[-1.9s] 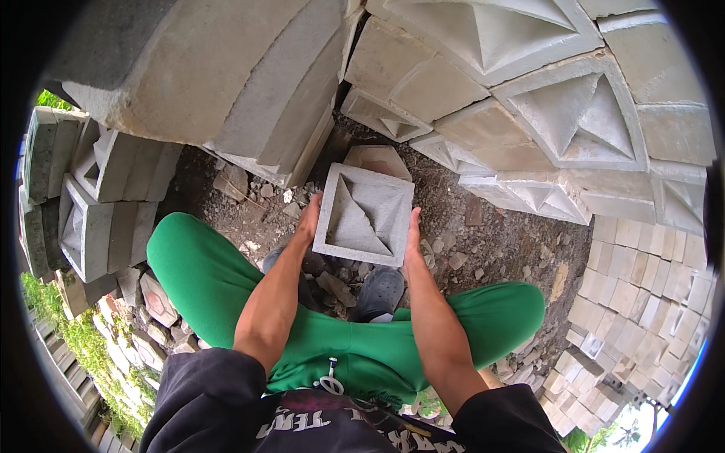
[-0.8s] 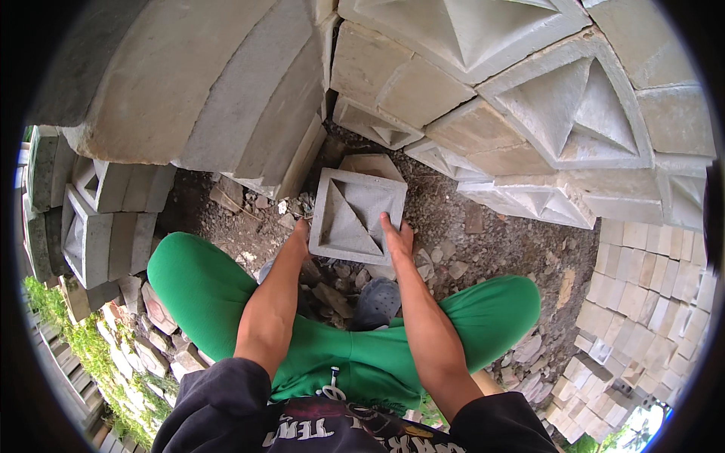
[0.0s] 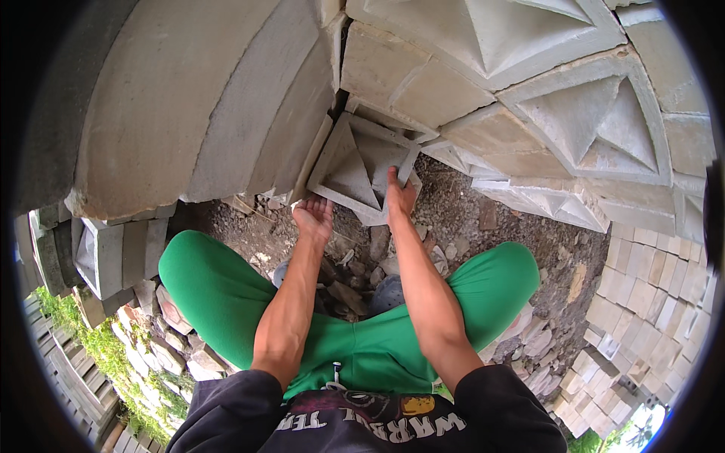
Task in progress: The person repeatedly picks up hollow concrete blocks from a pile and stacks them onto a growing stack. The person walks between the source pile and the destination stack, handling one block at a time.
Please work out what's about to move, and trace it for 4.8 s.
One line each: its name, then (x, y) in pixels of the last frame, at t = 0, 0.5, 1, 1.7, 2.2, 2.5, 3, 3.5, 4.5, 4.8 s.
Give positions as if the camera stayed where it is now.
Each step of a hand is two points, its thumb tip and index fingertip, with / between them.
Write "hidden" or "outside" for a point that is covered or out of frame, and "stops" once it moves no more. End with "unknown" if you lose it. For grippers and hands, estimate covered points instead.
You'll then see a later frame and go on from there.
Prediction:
square concrete block with triangular pattern: (362, 166) (364, 163) (362, 164) (362, 160) (363, 167) (347, 187) (347, 187) (347, 187) hidden hidden
left hand: (303, 197)/(315, 187) (312, 190)/(320, 184) (319, 187)/(321, 188) (320, 184)/(326, 184) (341, 203)/(347, 204) (306, 252)/(333, 270) outside outside unknown
right hand: (393, 168)/(399, 170) (389, 171)/(397, 172) (384, 184)/(397, 180) (384, 179)/(399, 177) (374, 197)/(402, 196) (346, 252)/(346, 244) outside outside unknown

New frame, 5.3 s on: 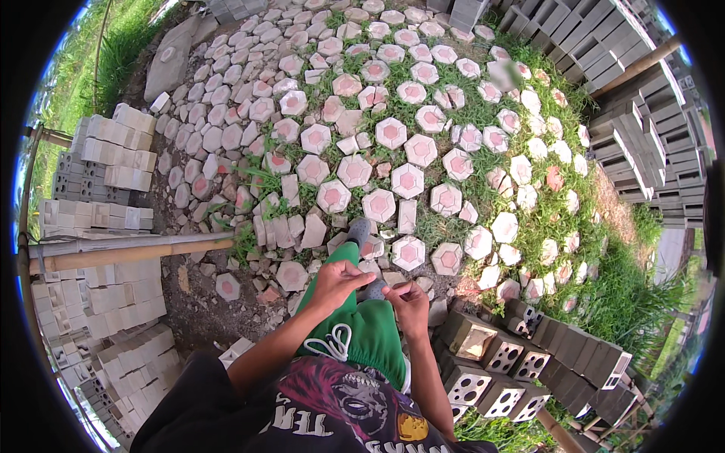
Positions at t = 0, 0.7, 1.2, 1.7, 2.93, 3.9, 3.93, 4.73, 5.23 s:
left hand: (370, 275)/(361, 280) (355, 112)/(354, 118) (381, 42)/(392, 52) (376, 12)/(381, 17) outside outside outside outside outside
right hand: (386, 289)/(395, 294) (390, 120)/(398, 132) (425, 51)/(425, 61) (403, 16)/(401, 21) outside outside outside outside outside

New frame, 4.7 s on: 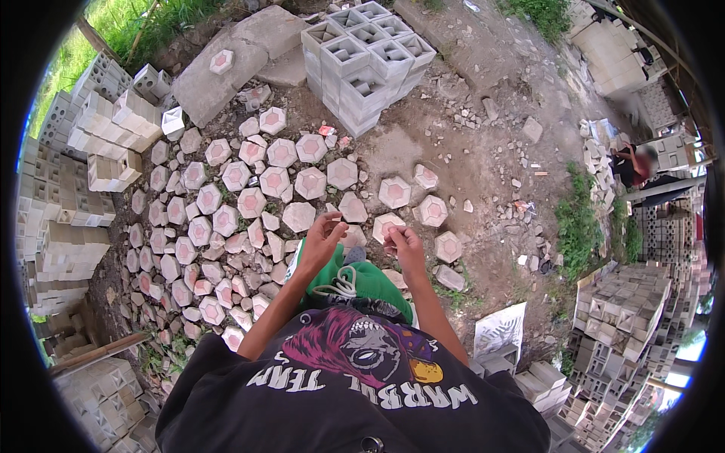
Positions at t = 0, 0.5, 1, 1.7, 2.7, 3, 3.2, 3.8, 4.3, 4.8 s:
left hand: (342, 226)/(340, 217) (367, 123)/(364, 121) (369, 73)/(366, 75) (417, 42)/(413, 45) (430, 22)/(424, 24) (421, 31)/(416, 35) (421, 37)/(415, 41) (416, 70)/(416, 75) (411, 77)/(405, 76) (408, 73)/(404, 73)
right hand: (393, 230)/(389, 231) (405, 142)/(401, 147) (406, 87)/(402, 91) (448, 56)/(446, 59) (455, 31)/(453, 34) (447, 30)/(446, 32) (441, 30)/(441, 33) (425, 43)/(425, 46) (411, 44)/(408, 49) (411, 46)/(407, 51)

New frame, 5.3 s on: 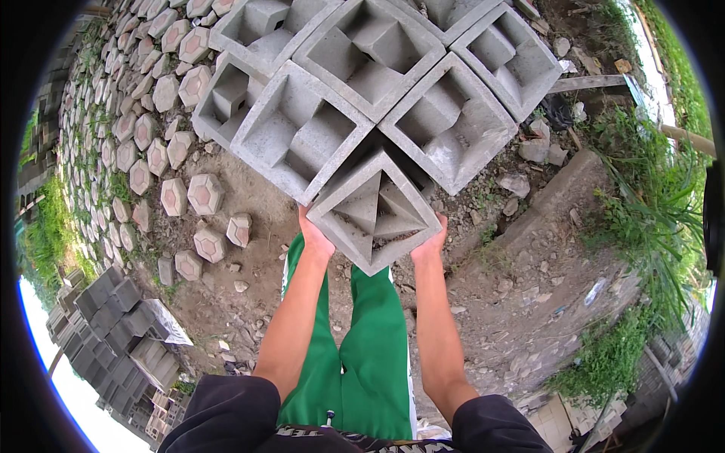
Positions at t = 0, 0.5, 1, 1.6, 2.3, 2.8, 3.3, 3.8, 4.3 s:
square concrete block with triangular pattern and dirt inside: (374, 212) (376, 213) (377, 265) (306, 365) (130, 338) (77, 264) hidden hidden hidden
left hand: (307, 198)/(328, 187) (316, 194)/(332, 189) (311, 254)/(326, 246) (225, 334)/(239, 331) (134, 352)/(133, 337) (90, 311)/(87, 292) (30, 231)/(32, 206) unknown
right hand: (441, 212)/(421, 201) (442, 199)/(419, 193) (450, 246)/(432, 238) (442, 293)/(424, 320) (94, 235)/(108, 263) (70, 137)/(77, 173) unknown

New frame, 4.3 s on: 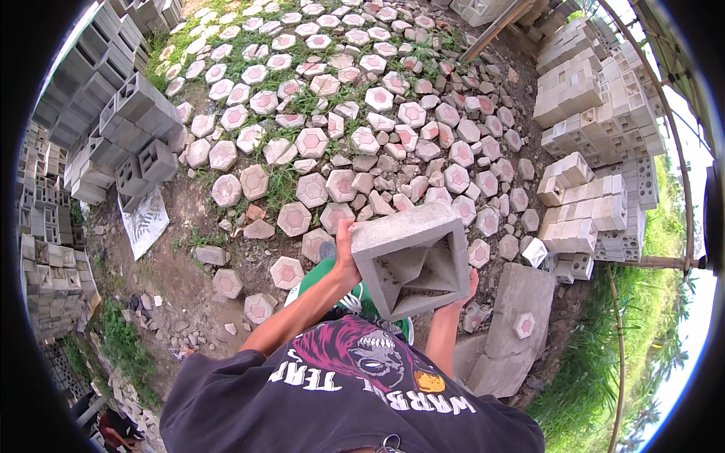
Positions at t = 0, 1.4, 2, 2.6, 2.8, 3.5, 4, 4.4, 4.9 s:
square concrete block with triangular pattern and dirt inside: (412, 263) (438, 22) outside outside outside outside outside outside outside
left hand: (352, 217)/(376, 223) (397, 2)/(411, 9) outside outside outside outside outside outside outside
right hand: (478, 272)/(455, 253) (481, 30)/(463, 27) outside outside outside outside outside outside outside

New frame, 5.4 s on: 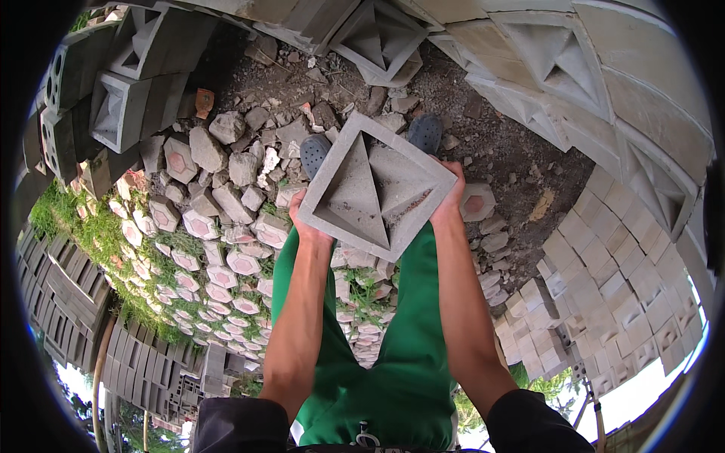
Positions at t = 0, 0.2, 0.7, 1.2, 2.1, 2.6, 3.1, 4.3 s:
square concrete block with triangular pattern and dirt inside: (377, 187) (384, 147) (390, 71) (388, 63) (386, 50) (385, 46) (382, 38) (376, 35)
left hand: (301, 191)/(317, 180) (317, 147)/(330, 139) (333, 66)/(345, 57) (327, 64)/(343, 53) (319, 48)/(340, 38) (320, 44)/(338, 36) (316, 49)/(335, 37) (330, 49)/(353, 49)
right hand: (448, 163)/(429, 156) (444, 127)/(428, 123) (449, 56)/(430, 49) (451, 53)/(429, 45) (435, 46)/(418, 40) (439, 39)/(426, 48) (440, 33)/(425, 38) (416, 43)/(402, 61)

